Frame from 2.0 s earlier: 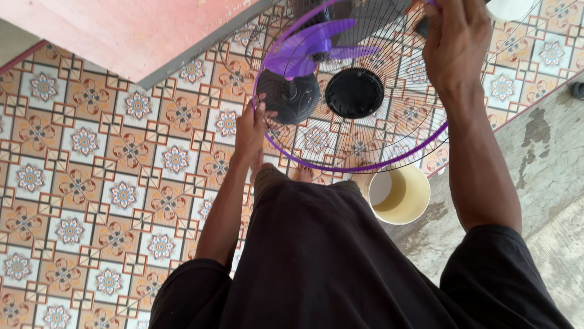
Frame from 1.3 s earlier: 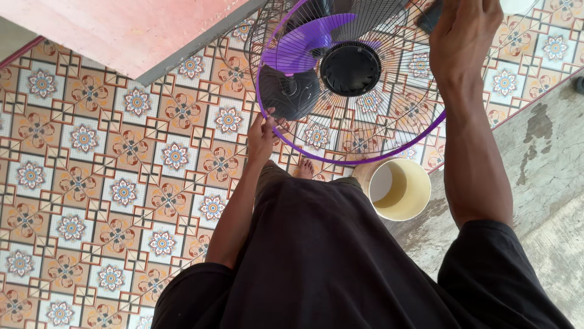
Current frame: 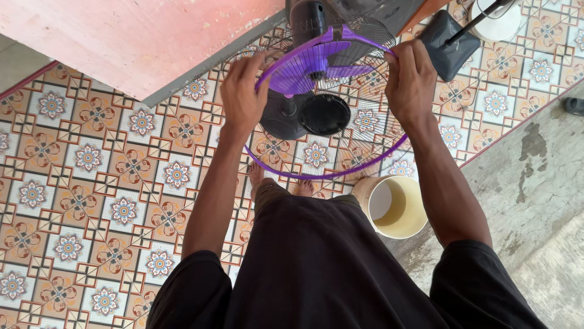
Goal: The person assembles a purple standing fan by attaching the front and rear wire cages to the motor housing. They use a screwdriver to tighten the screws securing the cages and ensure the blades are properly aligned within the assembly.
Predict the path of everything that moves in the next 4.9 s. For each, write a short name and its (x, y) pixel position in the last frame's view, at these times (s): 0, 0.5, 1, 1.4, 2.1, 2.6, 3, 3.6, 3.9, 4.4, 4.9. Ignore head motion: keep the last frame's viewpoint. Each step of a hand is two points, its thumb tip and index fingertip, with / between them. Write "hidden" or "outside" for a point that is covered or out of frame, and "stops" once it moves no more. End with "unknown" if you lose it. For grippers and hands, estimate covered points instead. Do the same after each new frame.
front wire fan cage with black hub: (325, 114) (338, 128) (322, 136) (294, 129) (339, 114) (317, 121) (320, 152) (331, 188) (332, 184) (333, 187) (367, 230)
purple plastic cage rim ring: (327, 105) (331, 115) (335, 144) (376, 132) (320, 147) (330, 150) (333, 196) (418, 239) (383, 195) (386, 184) (407, 153)
left hand: (267, 72)/(267, 51) (285, 91)/(292, 90) (290, 114)/(296, 109) (271, 124)/(272, 111) (303, 124)/(312, 111) (278, 110)/(256, 119) (270, 114)/(270, 129) (301, 143)/(298, 157) (304, 141)/(303, 155) (301, 148)/(293, 151) (368, 155)/(372, 144)
right hand: (389, 51)/(393, 57) (369, 79)/(375, 79) (369, 104)/(357, 101) (365, 129)/(364, 124) (355, 121)/(346, 122) (346, 148)/(341, 144) (361, 210)/(350, 213) (403, 212)/(397, 212) (365, 194)/(362, 194) (352, 189)/(353, 185) (352, 176)/(354, 175)

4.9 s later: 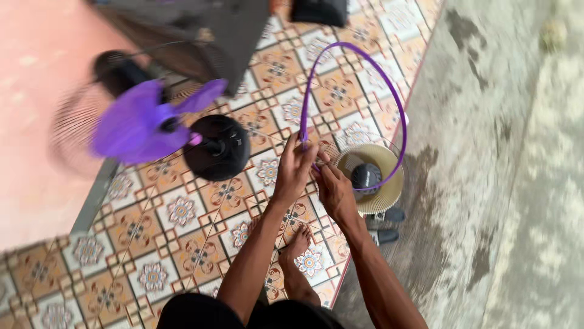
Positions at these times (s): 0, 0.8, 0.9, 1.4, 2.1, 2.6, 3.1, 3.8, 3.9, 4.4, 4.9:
purple plastic cage rim ring: (354, 116) (179, 251) (165, 226) (181, 187) (184, 167) (177, 171) (182, 180) (186, 172) (183, 166) (189, 138) (198, 148)
left hand: (311, 148)/(313, 130) (116, 254)/(104, 244) (105, 244)/(92, 238) (138, 212)/(125, 199) (162, 206)/(147, 194) (146, 214)/(124, 206) (141, 214)/(123, 209) (134, 220)/(109, 218) (131, 222)/(108, 224) (163, 216)/(155, 210) (195, 196)/(191, 190)
right hand: (315, 173)/(317, 170) (188, 170)/(181, 165) (186, 147)/(178, 143) (218, 112)/(199, 106) (219, 112)/(188, 103) (214, 107)/(194, 97) (211, 111)/(200, 107) (216, 94)/(204, 83) (228, 82)/(217, 69) (269, 80)/(272, 63) (252, 109)/(254, 104)

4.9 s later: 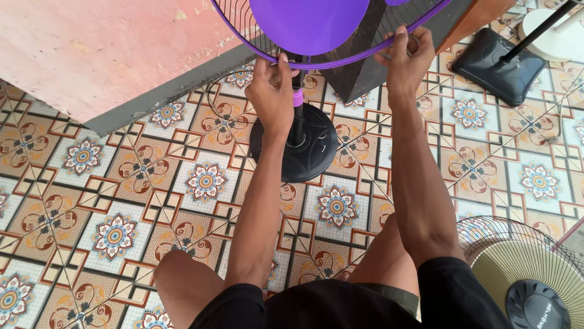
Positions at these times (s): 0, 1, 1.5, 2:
purple plastic cage rim ring: (328, 14) (329, 13) outside outside
left hand: (284, 58)/(282, 54) (242, 25)/(226, 6) unknown
right hand: (402, 27)/(401, 31) (431, 6)/outside unknown

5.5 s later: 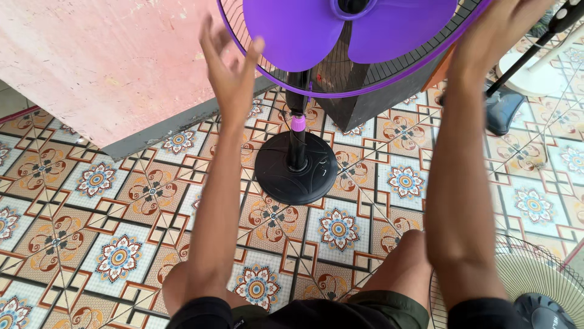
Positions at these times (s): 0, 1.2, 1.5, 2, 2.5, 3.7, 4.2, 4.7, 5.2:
purple plastic cage rim ring: (351, 18) (353, 24) (349, 26) (350, 29) (349, 29) (346, 28) (345, 10) outside outside
left hand: (263, 44)/(218, 18) (293, 81)/(295, 79) (293, 83)/(295, 79) (296, 82)/(297, 81) (293, 83)/(294, 80) (315, 119)/(304, 115) unknown
right hand: (499, 1)/outside (389, 80)/(386, 79) (387, 76)/(383, 74) (419, 56)/(409, 55) (414, 59)/(409, 61) (457, 45)/(471, 41) unknown

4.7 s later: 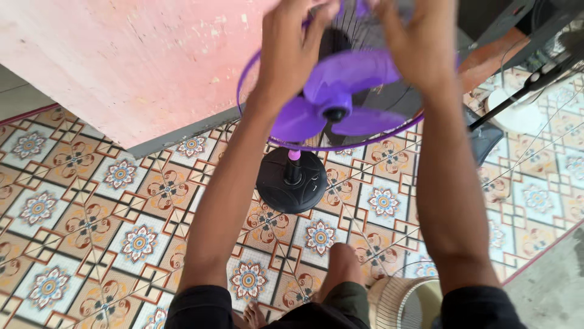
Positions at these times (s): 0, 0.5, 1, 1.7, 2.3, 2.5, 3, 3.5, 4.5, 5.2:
purple plastic cage rim ring: (336, 78) (338, 63) (390, 86) (390, 86) (390, 86) (390, 86) (390, 86) (390, 86) (390, 86) (406, 67)
blue-handled screwdriver: hidden (327, 19) (327, 19) (327, 19) (342, 30) (348, 36) outside outside (400, 21) (385, 35)
left hand: (329, 11)/outside outside outside (337, 16)/(335, 12) (330, 22)/(326, 20) (335, 10)/(331, 7) outside (401, 10)/(395, 12) outside (392, 4)/(386, 24)

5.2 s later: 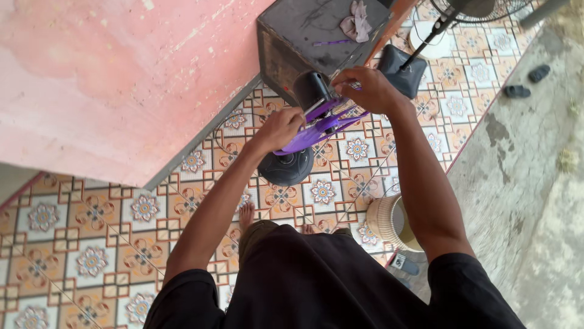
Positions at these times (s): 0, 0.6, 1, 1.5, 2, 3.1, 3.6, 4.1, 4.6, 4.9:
right hand: (340, 88)/(337, 82) (349, 104)/(344, 96) (347, 106)/(342, 97) stops

